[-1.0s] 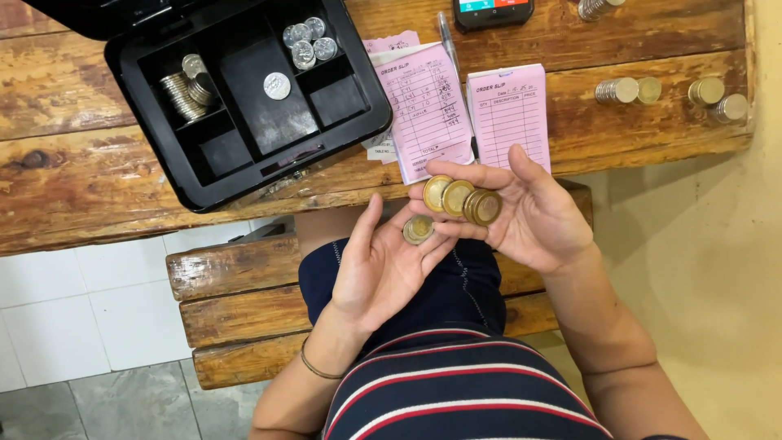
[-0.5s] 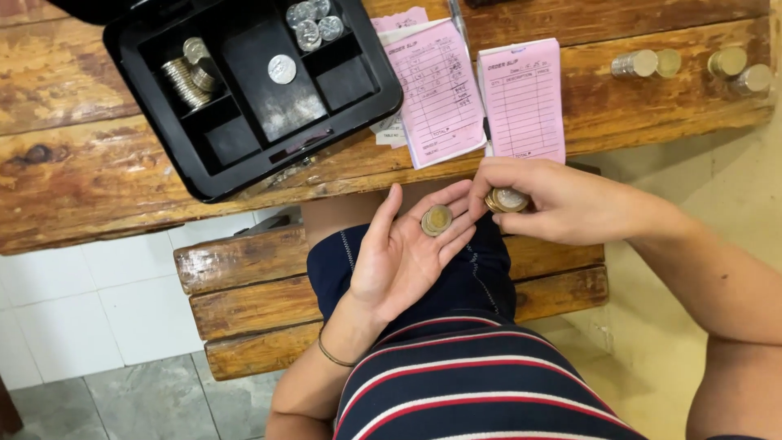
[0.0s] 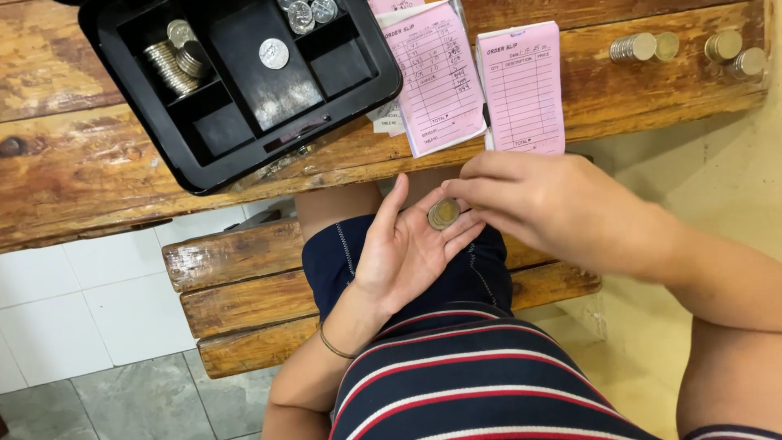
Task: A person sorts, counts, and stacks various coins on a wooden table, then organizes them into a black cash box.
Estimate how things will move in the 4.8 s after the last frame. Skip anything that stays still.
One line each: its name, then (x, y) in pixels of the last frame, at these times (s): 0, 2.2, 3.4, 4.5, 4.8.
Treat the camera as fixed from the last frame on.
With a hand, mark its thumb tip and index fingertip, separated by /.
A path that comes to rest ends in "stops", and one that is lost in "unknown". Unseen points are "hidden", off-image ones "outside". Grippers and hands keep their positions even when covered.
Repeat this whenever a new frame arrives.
small stack of silver-rimmed two-tone coins: (444, 214) hidden hidden outside (525, 33)
left hand: (404, 176)/(462, 183) (683, 224)/(772, 150) (460, 215)/(451, 190) (428, 214)/(418, 188) (350, 197)/(325, 197)
right hand: (473, 217)/(445, 193) outside unknown

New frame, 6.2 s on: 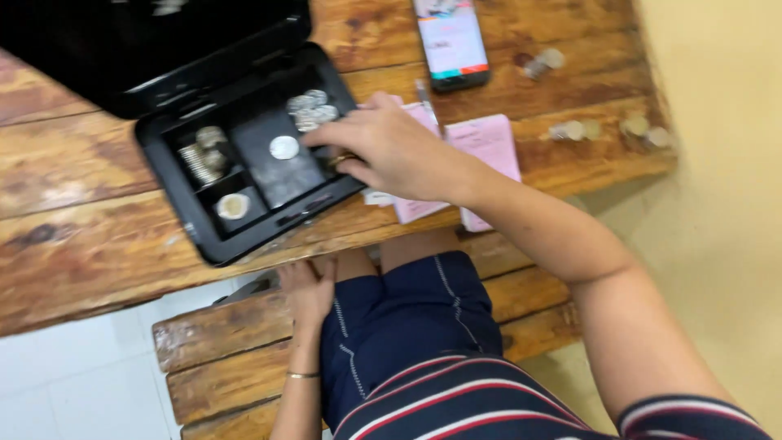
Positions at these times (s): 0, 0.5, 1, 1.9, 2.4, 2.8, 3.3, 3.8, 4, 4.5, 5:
brass coin stack: (590, 128) (590, 128) (586, 133) (594, 99) (436, 127) (288, 155) (288, 155) (288, 155) (288, 155) hidden hidden
brass coin stack: (634, 126) (634, 126) (634, 126) (634, 126) (634, 126) (634, 126) (628, 124) (620, 123) (438, 141) (274, 165) (277, 164)
left hand: (331, 262)/(308, 259) (338, 256)/(307, 237) (583, 192)/(582, 178) (568, 121)/(573, 95) (313, 193)/(287, 115) (596, 176)/(621, 131) (644, 130)/(651, 108) (376, 129)/(386, 89) (272, 169)/(268, 141) (185, 227)/(171, 194) (240, 199)/(232, 186)
right hand: (340, 167)/(306, 144) (567, 128)/(565, 85) (584, 144)/(581, 94) (581, 114)/(582, 81) (312, 174)/(271, 112) (628, 144)/(679, 79) (658, 146)/(671, 98) (616, 133)/(622, 107) (439, 153)/(437, 127) (306, 172)/(274, 153) (524, 82)/(519, 74)

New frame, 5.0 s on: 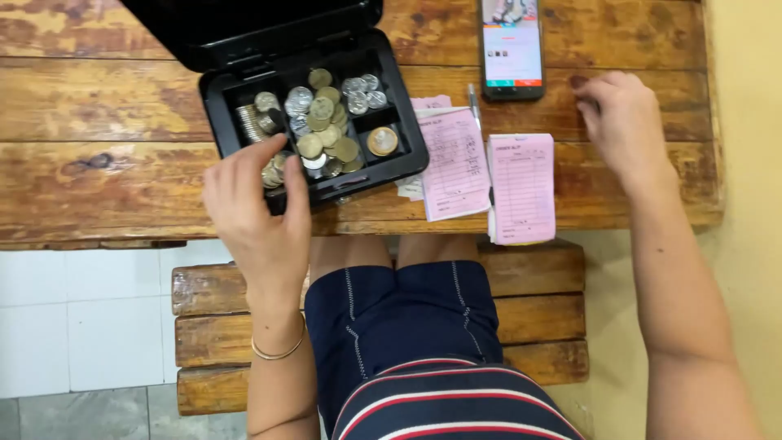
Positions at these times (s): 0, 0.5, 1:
tall silver coin stack: (606, 96) (606, 104) (550, 94)
left hand: (289, 155)/(285, 142) (294, 155)/(290, 147) (313, 156)/(290, 181)
right hand: (583, 102)/(580, 93) (593, 116)/(590, 97) (542, 116)/(527, 96)

